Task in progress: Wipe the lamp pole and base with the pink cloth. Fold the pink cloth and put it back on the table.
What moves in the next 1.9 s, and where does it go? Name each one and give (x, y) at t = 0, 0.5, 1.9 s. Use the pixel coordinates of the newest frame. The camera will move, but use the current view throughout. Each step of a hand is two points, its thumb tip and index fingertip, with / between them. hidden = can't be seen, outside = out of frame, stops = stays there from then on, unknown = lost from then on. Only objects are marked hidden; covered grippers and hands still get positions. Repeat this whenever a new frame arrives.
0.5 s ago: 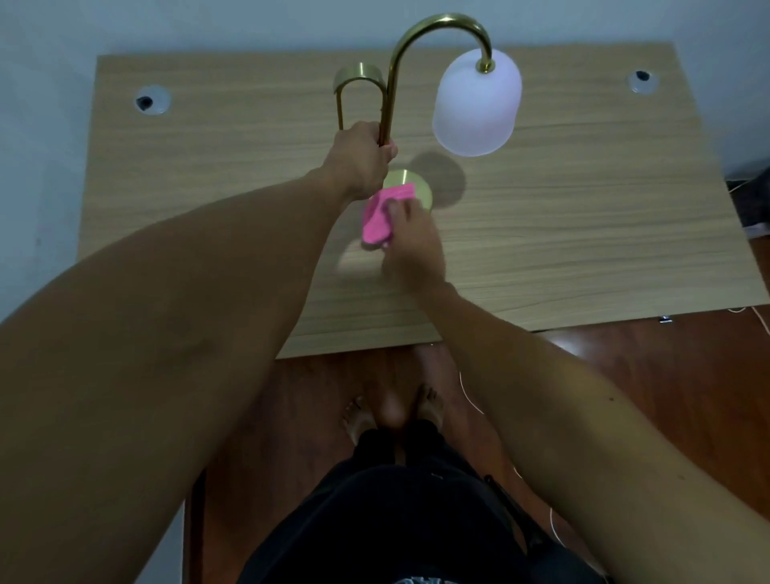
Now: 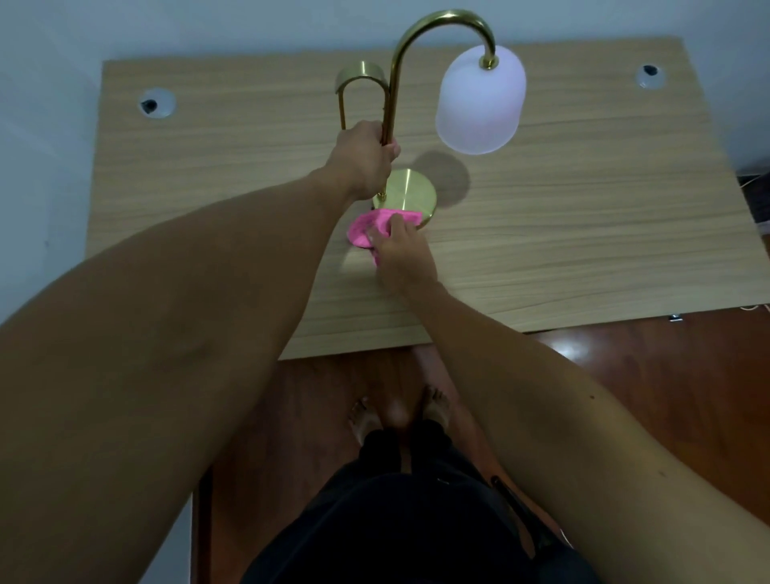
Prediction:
pink cloth: (380, 226) (435, 245) (665, 213)
left hand: (394, 140)/(394, 147) (392, 192)/(380, 188) (677, 173)/(637, 181)
right hand: (383, 245)/(383, 229) (441, 226)/(425, 226) (701, 175)/(687, 181)

